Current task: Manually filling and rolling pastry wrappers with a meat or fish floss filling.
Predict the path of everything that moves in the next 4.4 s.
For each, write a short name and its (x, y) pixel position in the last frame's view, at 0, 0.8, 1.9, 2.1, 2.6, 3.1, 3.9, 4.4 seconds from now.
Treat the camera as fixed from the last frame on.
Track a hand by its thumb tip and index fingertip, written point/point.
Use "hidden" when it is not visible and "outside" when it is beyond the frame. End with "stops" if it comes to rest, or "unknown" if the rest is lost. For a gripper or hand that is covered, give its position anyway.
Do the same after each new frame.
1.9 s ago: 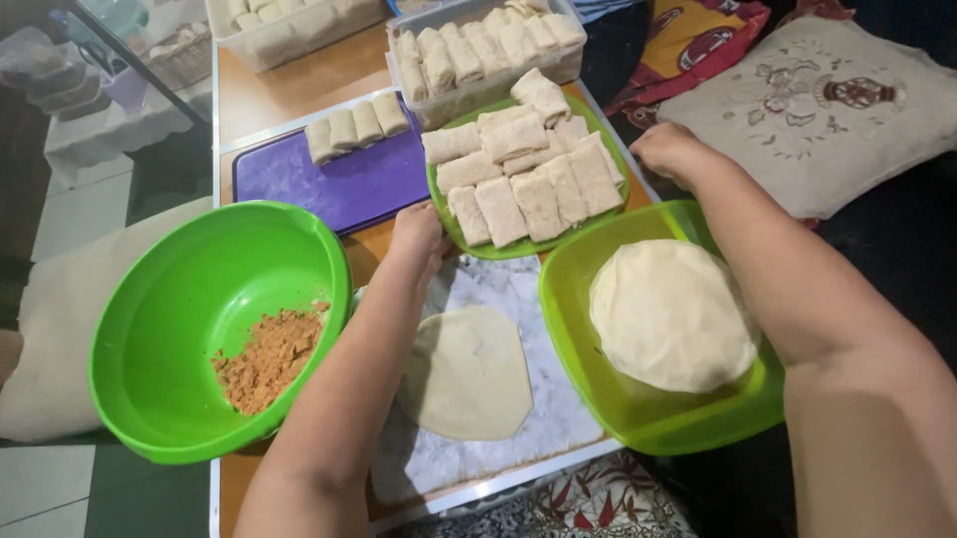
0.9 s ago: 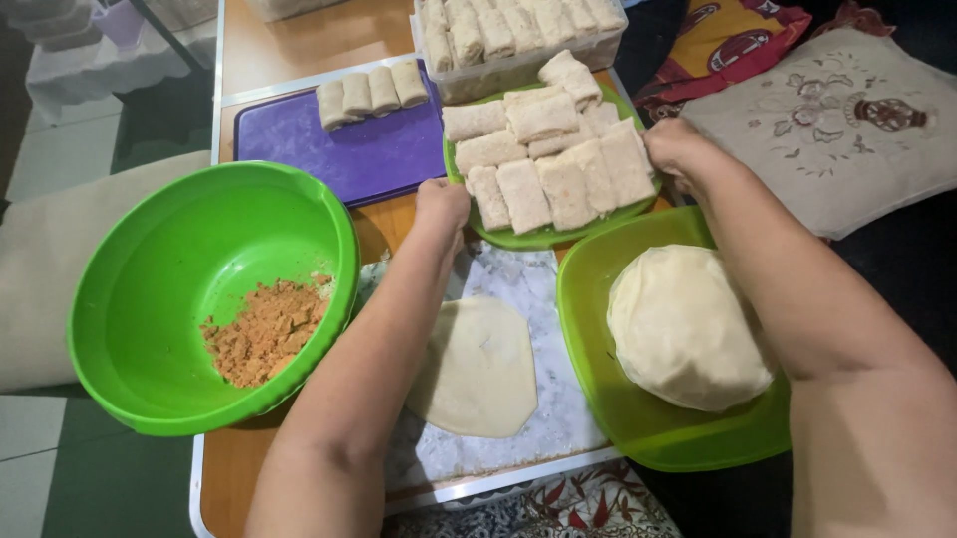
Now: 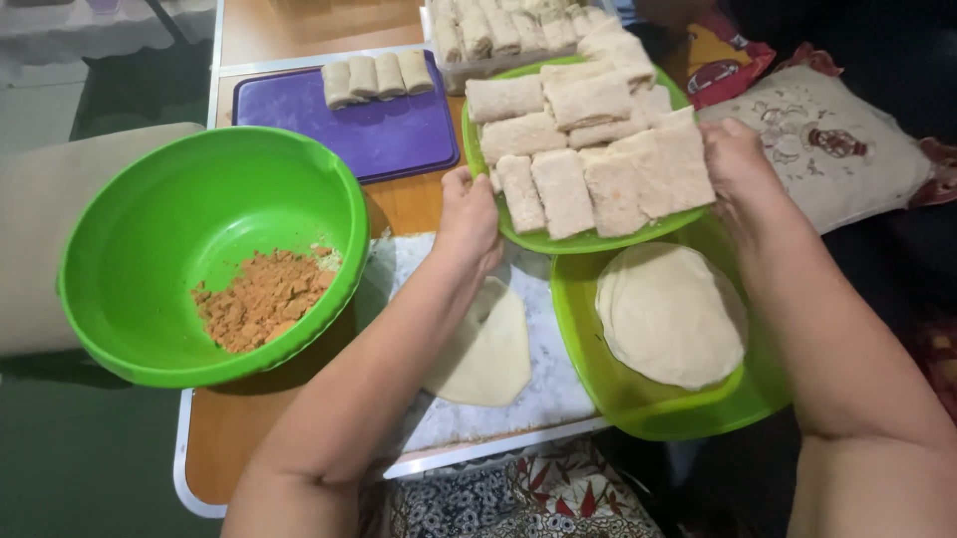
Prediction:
green plate piled with breaded rolls: (586, 149) (328, 63) outside outside outside (333, 16) (339, 22) (348, 16)
left hand: (487, 175)/(481, 162) (182, 88)/(228, 61) (48, 41)/(86, 1) (99, 17)/outside (228, 11)/outside (270, 26)/(279, 18) (274, 16)/(296, 21) (277, 2)/(310, 23)
right hand: (689, 130)/(675, 132) outside/(446, 4) (470, 156)/(470, 151) (470, 160)/(470, 153) (462, 165)/(468, 153) stops

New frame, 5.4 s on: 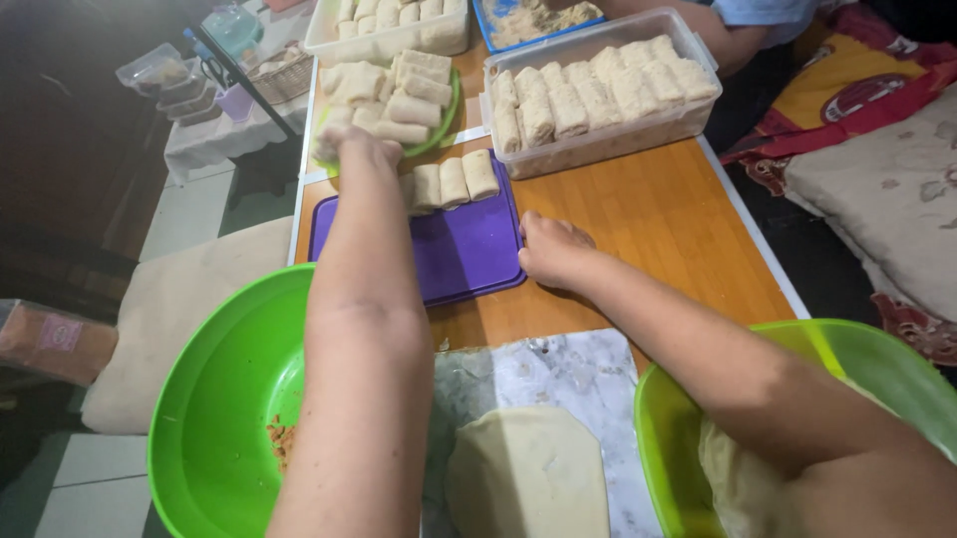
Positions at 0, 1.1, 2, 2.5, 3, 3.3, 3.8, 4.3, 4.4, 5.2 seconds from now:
green plate piled with breaded rolls: (389, 108) hidden (256, 212) stops
purple lid with four rolls: (452, 236) (452, 236) (452, 236) (452, 236) (393, 248) (403, 255) (416, 265) (389, 271) (391, 270) (531, 246)
left hand: (373, 78)/(352, 68) outside outside outside outside outside outside outside stops
right hand: (523, 251)/(527, 233) (498, 410)/(468, 382) outside (684, 363)/(666, 327) (476, 309)/(474, 307) (498, 310)/(508, 300) (528, 252)/(538, 244) (515, 257)/(537, 250) (515, 258)/(535, 251) (674, 211)/(678, 198)

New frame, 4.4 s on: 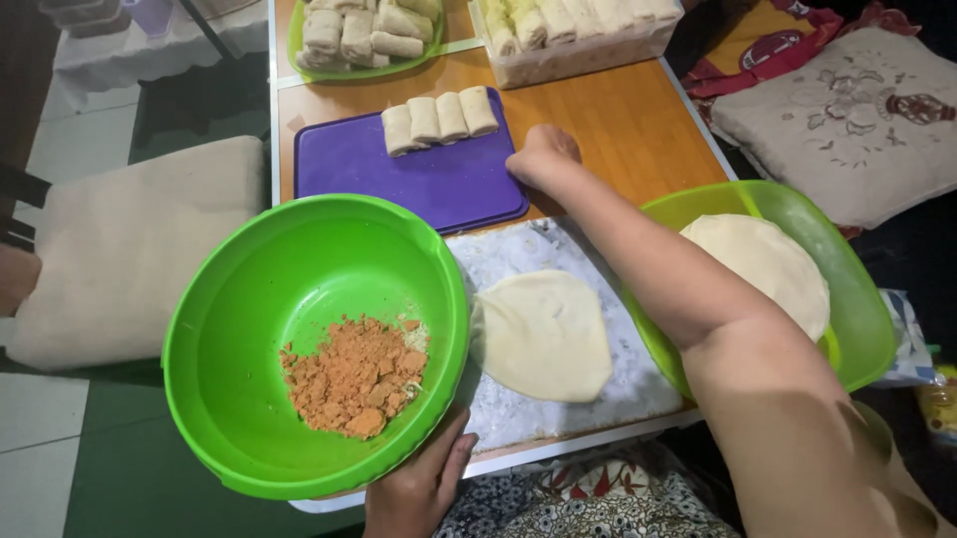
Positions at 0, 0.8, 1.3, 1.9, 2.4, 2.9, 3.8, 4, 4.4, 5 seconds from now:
purple lid with four rolls: (411, 161) (540, 148) (598, 156) stops
empty lime-green plate: hidden hidden hidden (479, 43) (386, 136) (407, 164) stops
left hand: (472, 438)/(461, 411) (471, 433)/(460, 406) (474, 429)/(465, 400) (479, 436)/(472, 406) (484, 442)/(475, 412) (490, 448)/(481, 413) (528, 483)/(523, 457) (447, 531)/outside (409, 472)/(357, 450) (551, 401)/(537, 359)
right hand: (518, 164)/(534, 159) (650, 131)/(652, 121) (595, 9)/(604, 17) (535, 24)/(527, 19) (456, 160)/(443, 152) (788, 205)/(828, 83) (638, 373)/(631, 345) (592, 379)/(590, 353) (557, 404)/(555, 356) (568, 367)/(564, 355)

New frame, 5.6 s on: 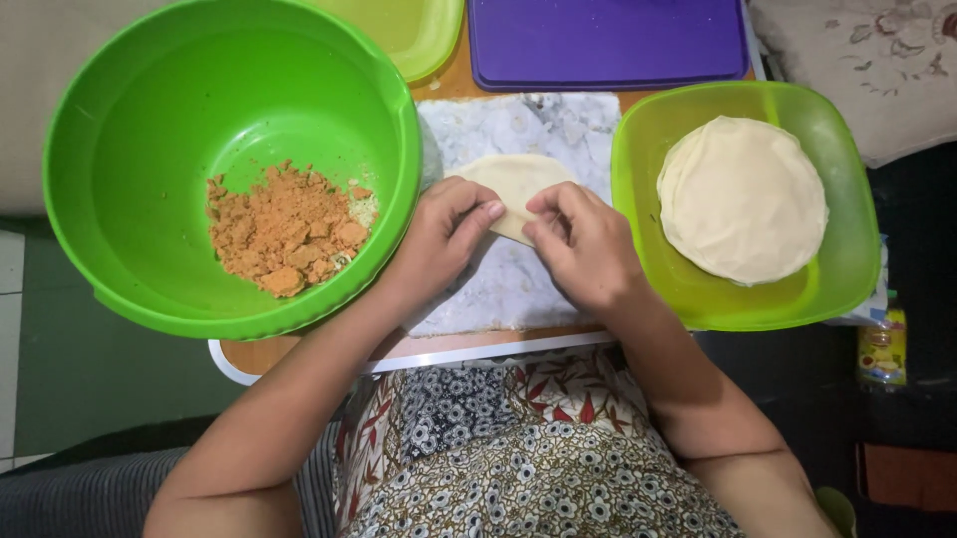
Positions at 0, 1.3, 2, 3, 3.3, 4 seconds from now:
single round pastry wrapper: (511, 191) (550, 258) (518, 223) (523, 234) stops
left hand: (497, 210)/(494, 212) (502, 210)/(510, 195) (472, 232)/(473, 197) (495, 199)/(481, 178) (485, 197)/(476, 167) (473, 201)/(486, 142)
right hand: (529, 226)/(538, 207) (619, 181)/(605, 148) (562, 183)/(562, 161) (539, 182)/(552, 156) (549, 187)/(550, 157) (573, 164)/(567, 137)

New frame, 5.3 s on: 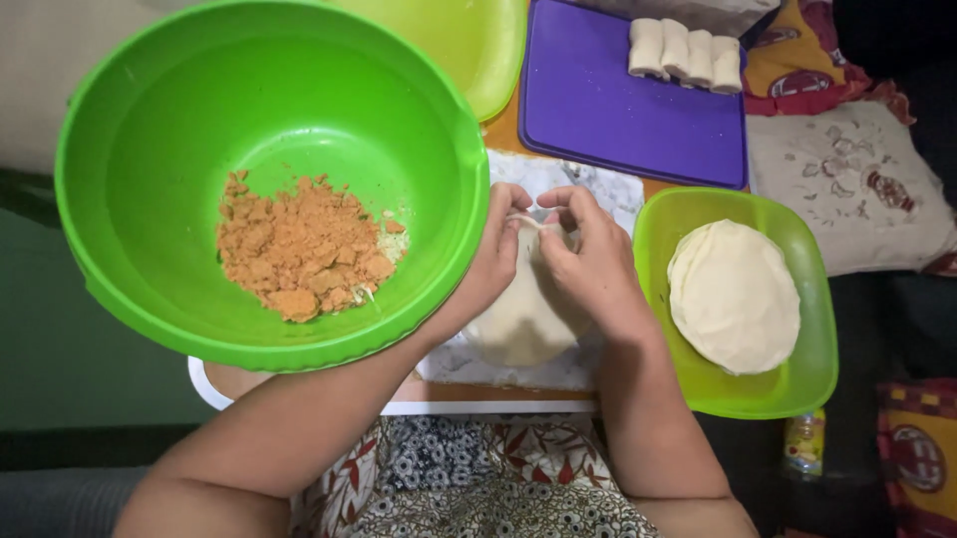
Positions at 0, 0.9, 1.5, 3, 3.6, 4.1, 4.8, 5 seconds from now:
single round pastry wrapper: (526, 296) (527, 291) (527, 291) (533, 287) (516, 277) (530, 268) (537, 275) (542, 275)
left hand: (514, 223)/(521, 200) (518, 219)/(516, 180) (520, 219)/(520, 182) (499, 218)/(525, 178) (573, 393)/(564, 345) (558, 325)/(547, 322) (555, 332)/(553, 320) (566, 329)/(553, 328)
right hand: (548, 229)/(549, 200) (545, 209)/(551, 185) (550, 209)/(552, 185) (580, 207)/(565, 185) (610, 293)/(609, 278) (574, 336)/(581, 305) (587, 316)/(583, 303) (594, 312)/(585, 300)

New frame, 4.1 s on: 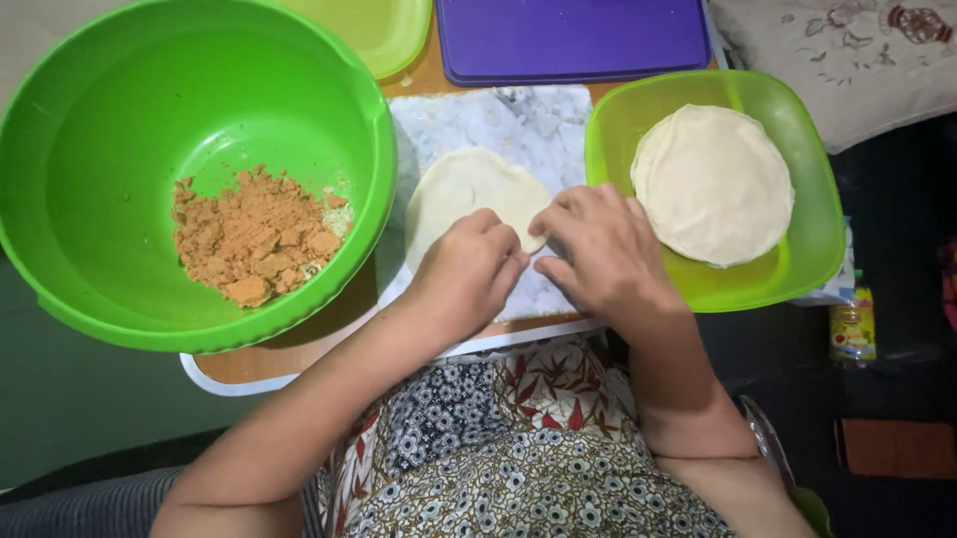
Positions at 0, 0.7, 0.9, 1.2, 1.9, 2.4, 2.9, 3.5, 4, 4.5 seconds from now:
single round pastry wrapper: (474, 206) (475, 212) (479, 211) (480, 214) (456, 257) stops
left hand: (523, 259)/(511, 257) (515, 266)/(508, 255) (523, 261)/(509, 263) (542, 297)/(522, 288) (520, 365)/(517, 293) (377, 307)/(399, 259) (415, 288)/(412, 253) (405, 306)/(400, 293) (399, 304)/(392, 288) (407, 295)/(390, 258)
right hand: (539, 266)/(538, 232) (547, 243)/(539, 230) (553, 236)/(541, 226) (571, 249)/(545, 238) (513, 172)/(516, 161) (468, 252)/(466, 243) (386, 230)/(371, 213) (262, 244)/(235, 239) (251, 253)/(227, 248) (257, 240)/(243, 234)

